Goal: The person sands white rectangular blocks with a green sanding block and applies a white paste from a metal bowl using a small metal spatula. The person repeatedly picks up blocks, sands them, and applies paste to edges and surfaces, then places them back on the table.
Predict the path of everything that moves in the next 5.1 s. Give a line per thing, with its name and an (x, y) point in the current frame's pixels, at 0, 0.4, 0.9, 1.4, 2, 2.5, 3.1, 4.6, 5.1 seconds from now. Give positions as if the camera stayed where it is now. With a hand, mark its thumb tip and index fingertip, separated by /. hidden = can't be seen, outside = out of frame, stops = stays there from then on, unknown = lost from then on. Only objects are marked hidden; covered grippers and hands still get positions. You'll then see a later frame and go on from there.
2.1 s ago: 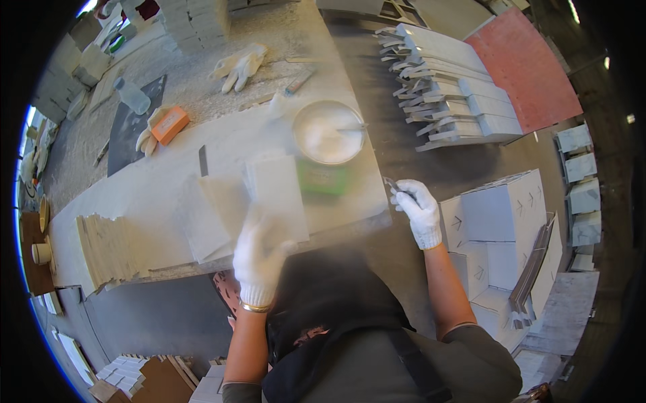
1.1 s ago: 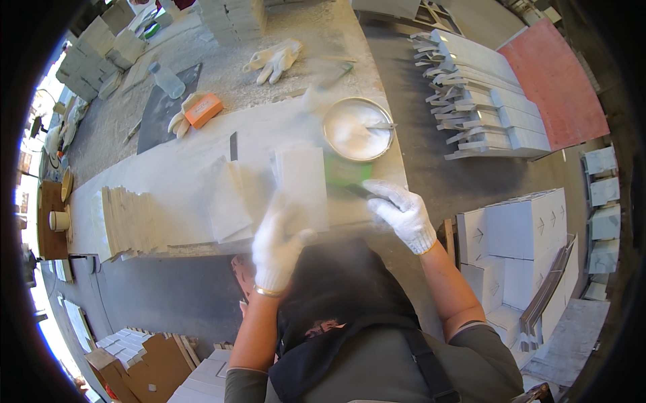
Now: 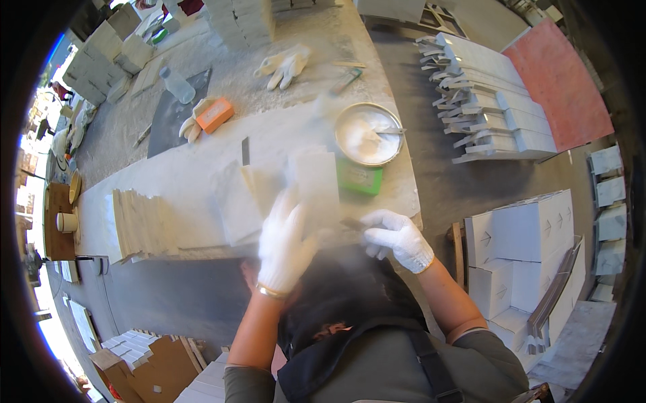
flat metal spatula blade: (352, 223) (342, 213) (327, 198) (310, 182) (304, 190) (312, 205) (305, 188) (443, 197) (390, 144)
left hand: (328, 232)/(311, 199) (339, 166)/(327, 144) (331, 151)/(320, 144) (307, 143)/(309, 148) (312, 145)/(310, 147) (312, 142)/(312, 146) (311, 144)/(310, 148) (348, 200)/(323, 154) (331, 186)/(319, 162)
right hand: (366, 234)/(360, 225) (336, 245)/(329, 239) (338, 241)/(332, 231) (327, 186)/(317, 174) (323, 197)/(313, 185) (327, 207)/(316, 197) (326, 191)/(314, 180) (450, 207)/(450, 199) (395, 152)/(393, 147)

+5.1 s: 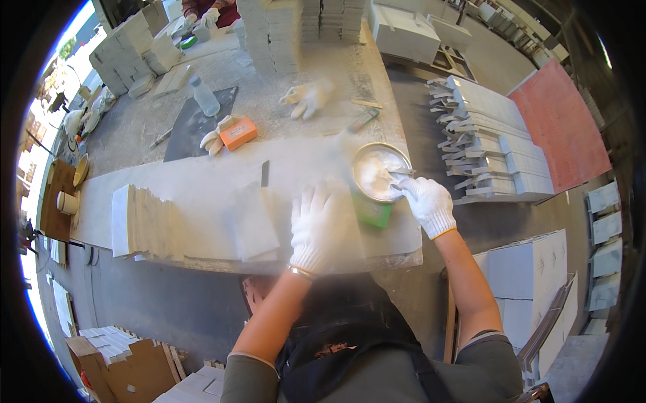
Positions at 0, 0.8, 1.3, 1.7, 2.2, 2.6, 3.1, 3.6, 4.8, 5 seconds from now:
green sanding block: (372, 210) (372, 210) (380, 230) (387, 240) (364, 253) (371, 248) (365, 236) (366, 216) (384, 248) (351, 294)
left hand: (343, 216)/(335, 193) (336, 226)/(331, 204) (338, 214)/(335, 195) (343, 219)/(342, 199) (341, 217)/(342, 199) (341, 216)/(343, 197) (340, 215)/(343, 199) (340, 215)/(342, 200) (346, 226)/(348, 211) (348, 227)/(349, 213)
right hand: (404, 191)/(402, 186) (378, 210)/(377, 200) (378, 247)/(378, 225) (382, 248)/(392, 218) (361, 265)/(375, 226) (367, 257)/(380, 221) (361, 253)/(376, 213) (362, 235)/(374, 200) (382, 255)/(385, 235) (349, 301)/(371, 267)

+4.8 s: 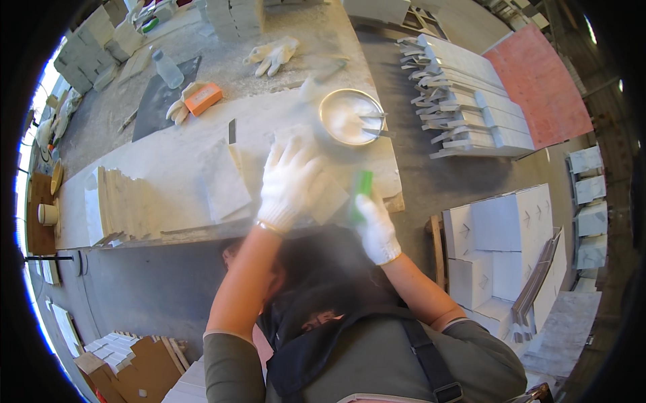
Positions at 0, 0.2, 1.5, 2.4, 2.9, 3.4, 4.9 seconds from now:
green sanding block: (361, 194) (333, 247) (355, 175) (357, 170) stops
flat metal spatula blade: (376, 132) (376, 132) (376, 132) (362, 114) (369, 109) stops
metal bowl of white paste: (351, 117) (351, 117) (351, 117) (351, 117) (351, 117) (347, 105) (344, 105)
left hand: (320, 174)/(319, 158) (321, 175)/(320, 160) (325, 175)/(327, 167) (319, 172)/(316, 152) (315, 169)/(315, 151) (312, 168)/(314, 151) (310, 163)/(307, 144)
right hand: (361, 201)/(362, 182) (332, 255)/(351, 218) (358, 194)/(361, 163) (377, 134)/(373, 122) (375, 160)/(377, 159) (369, 139)/(374, 140) (352, 189)/(333, 185)

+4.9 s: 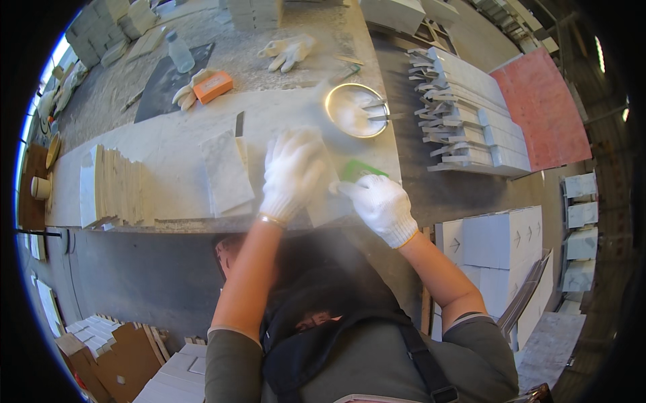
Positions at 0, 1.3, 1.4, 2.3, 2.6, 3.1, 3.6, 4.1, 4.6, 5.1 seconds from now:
white marble tile: (320, 183) (320, 184) (320, 183) (321, 184) (320, 184) (320, 184) (319, 179) (313, 178) (314, 230) (313, 252)
small white applicator: (337, 187) (338, 212) (344, 214) (354, 208) (342, 215) (350, 190) (354, 146) stops
left hand: (317, 164)/(316, 146) (318, 163)/(316, 146) (317, 164)/(316, 144) (316, 164)/(316, 144) (316, 164)/(316, 144) (316, 163)/(316, 145) (313, 163)/(310, 136) (299, 201)/(274, 173) (304, 225)/(306, 208) (304, 244)/(310, 226)
right hand: (357, 195)/(338, 189) (363, 217)/(340, 210) (368, 217)/(344, 210) (370, 209)/(354, 210) (367, 214)/(348, 214) (370, 195)/(350, 188) (369, 157)/(370, 147) (335, 200)/(337, 204) (334, 262)/(332, 253) (330, 281)/(332, 270)

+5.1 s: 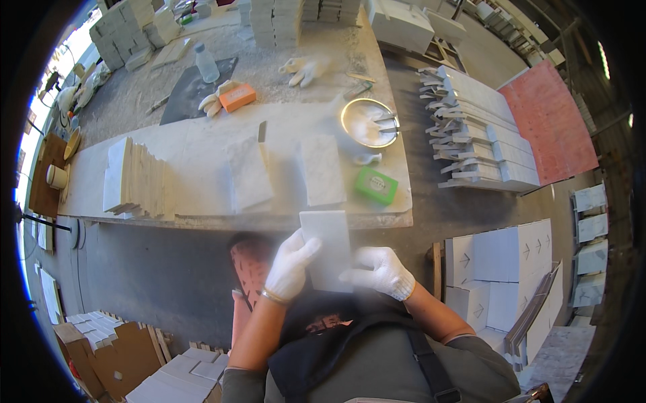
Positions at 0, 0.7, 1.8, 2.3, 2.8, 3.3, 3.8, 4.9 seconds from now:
white marble tile: (327, 250) (326, 253) (340, 262) (330, 251) (291, 221) (249, 174) stops
left hand: (319, 240)/(325, 226) (317, 244)/(328, 236) (336, 250)/(342, 240) (330, 246)/(330, 237) (284, 209)/(288, 203) (257, 159)/(232, 145) (269, 153)/(247, 142) (321, 203)/(302, 183)
right hand: (342, 277)/(343, 268) (337, 290)/(355, 280) (368, 217)/(356, 223) (365, 206)/(348, 211) (367, 207)/(351, 212) (372, 213)/(359, 215) (368, 205)/(357, 206) (348, 209)/(348, 189)

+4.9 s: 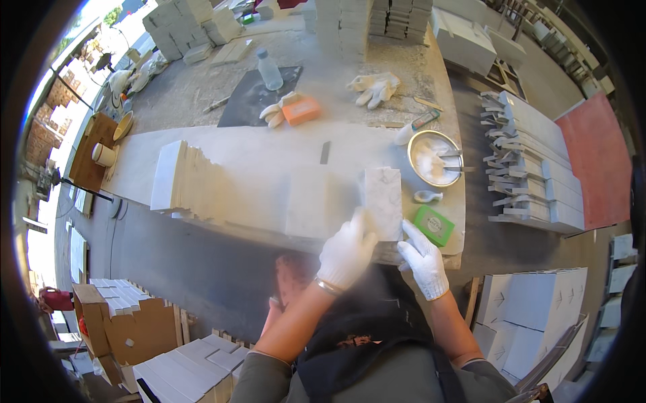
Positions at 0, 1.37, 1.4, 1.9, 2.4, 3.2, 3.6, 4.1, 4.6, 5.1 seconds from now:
white marble tile: (383, 205) (385, 271) (386, 271) (355, 238) (314, 199) (313, 204) stops
white marble tile: hidden (380, 205) (380, 205) (380, 205) (380, 205) (382, 202) (381, 214) (386, 236) (397, 251) (392, 266)
left hand: (376, 236)/(359, 212) (374, 272)/(379, 256) (374, 272)/(379, 256) (336, 234)/(345, 222) (299, 189)/(303, 184) (377, 245)/(365, 221) (359, 247)/(353, 231) (365, 249)/(372, 245) (372, 263)/(379, 257) (374, 266)/(380, 262)
right hand: (401, 244)/(403, 223) (403, 287)/(400, 272) (403, 286)/(400, 272) (417, 249)/(409, 241) (410, 245)/(405, 241) (399, 242)/(405, 221) (404, 255)/(400, 243) (407, 252)/(395, 250) (410, 273)/(404, 258) (404, 285)/(400, 274)

